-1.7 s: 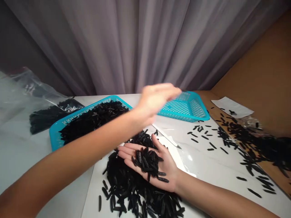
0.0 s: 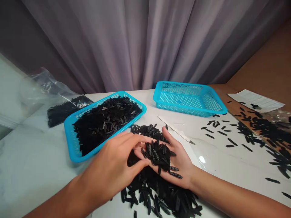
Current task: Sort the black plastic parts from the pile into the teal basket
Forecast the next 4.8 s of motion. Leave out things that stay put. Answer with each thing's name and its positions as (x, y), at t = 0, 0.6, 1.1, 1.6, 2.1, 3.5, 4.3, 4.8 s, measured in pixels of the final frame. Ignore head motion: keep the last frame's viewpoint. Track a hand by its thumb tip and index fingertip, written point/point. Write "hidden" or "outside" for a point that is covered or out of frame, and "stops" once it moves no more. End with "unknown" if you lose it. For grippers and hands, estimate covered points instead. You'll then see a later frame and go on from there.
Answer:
left hand: (146, 156)/(151, 145) (150, 158)/(154, 153) (150, 159)/(154, 151) (149, 156)/(152, 142) (147, 155)/(152, 144) (138, 151)/(152, 146) (145, 157)/(150, 140) (147, 159)/(150, 139)
right hand: (159, 128)/(138, 133) (161, 127)/(138, 131) (160, 127)/(139, 130) (161, 127)/(138, 132) (161, 128)/(137, 134) (160, 128)/(143, 136) (160, 127)/(136, 133) (160, 127)/(136, 133)

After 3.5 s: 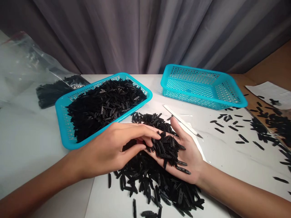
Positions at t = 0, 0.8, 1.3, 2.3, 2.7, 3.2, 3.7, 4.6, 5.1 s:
small black plastic part: hidden (146, 145) (148, 146) (141, 133) (123, 107) hidden hidden hidden hidden
left hand: (142, 142)/(160, 138) (148, 149)/(157, 131) (150, 151)/(157, 130) (140, 137)/(140, 123) (117, 99)/(121, 107) (109, 88)/(108, 86) (153, 151)/(159, 145) (153, 141)/(150, 125) (140, 135)/(146, 119)
right hand: (167, 118)/(148, 126) (167, 117)/(139, 122) (168, 117)/(139, 122) (167, 118)/(142, 122) (168, 118)/(143, 122) (167, 117)/(140, 125) (165, 117)/(140, 122) stops

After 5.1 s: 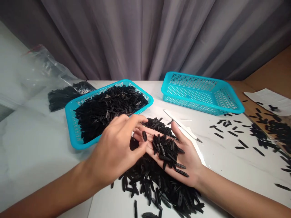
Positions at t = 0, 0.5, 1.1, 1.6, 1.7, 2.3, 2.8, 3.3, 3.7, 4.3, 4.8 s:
small black plastic part: (145, 136) (142, 138) (142, 138) (146, 137) (136, 117) hidden hidden hidden hidden hidden hidden
left hand: (142, 138)/(148, 123) (137, 140)/(146, 121) (138, 139)/(151, 127) (146, 138)/(149, 122) (137, 118)/(143, 110) (118, 96)/(115, 89) (154, 141)/(162, 136) (158, 154)/(161, 144) (156, 152)/(160, 149) (152, 144)/(159, 138) (147, 150)/(160, 137)

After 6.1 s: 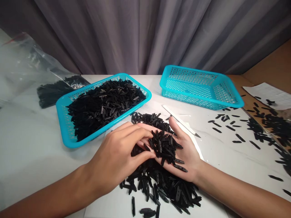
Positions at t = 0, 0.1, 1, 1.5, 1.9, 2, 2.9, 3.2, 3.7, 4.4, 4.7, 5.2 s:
left hand: (153, 149)/(155, 141) (154, 148)/(156, 139) (154, 159)/(154, 158) (145, 135)/(151, 134) (152, 137)/(155, 131) (150, 145)/(156, 139) (148, 147)/(153, 148) (148, 146)/(156, 137) (149, 149)/(157, 140) (147, 141)/(155, 144) (146, 138)/(155, 138) (147, 147)/(155, 143)

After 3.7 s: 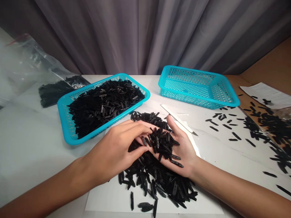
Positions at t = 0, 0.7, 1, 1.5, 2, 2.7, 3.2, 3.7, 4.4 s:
left hand: (147, 146)/(155, 137) (145, 138)/(153, 141) (144, 135)/(153, 136) (145, 144)/(153, 141) (148, 149)/(151, 147) (149, 147)/(154, 139) (151, 146)/(152, 139) (148, 146)/(151, 143) (152, 144)/(152, 144)

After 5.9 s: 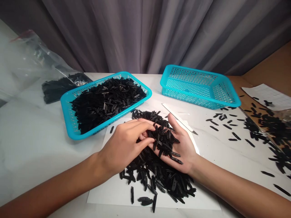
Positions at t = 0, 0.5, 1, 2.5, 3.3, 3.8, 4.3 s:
small black plastic part: hidden hidden hidden hidden hidden (147, 134) (146, 119)
left hand: (151, 137)/(155, 132) (150, 139)/(155, 126) (147, 138)/(154, 127) (149, 136)/(151, 121) (148, 136)/(154, 129) (149, 137)/(153, 123) (145, 119)/(148, 116)

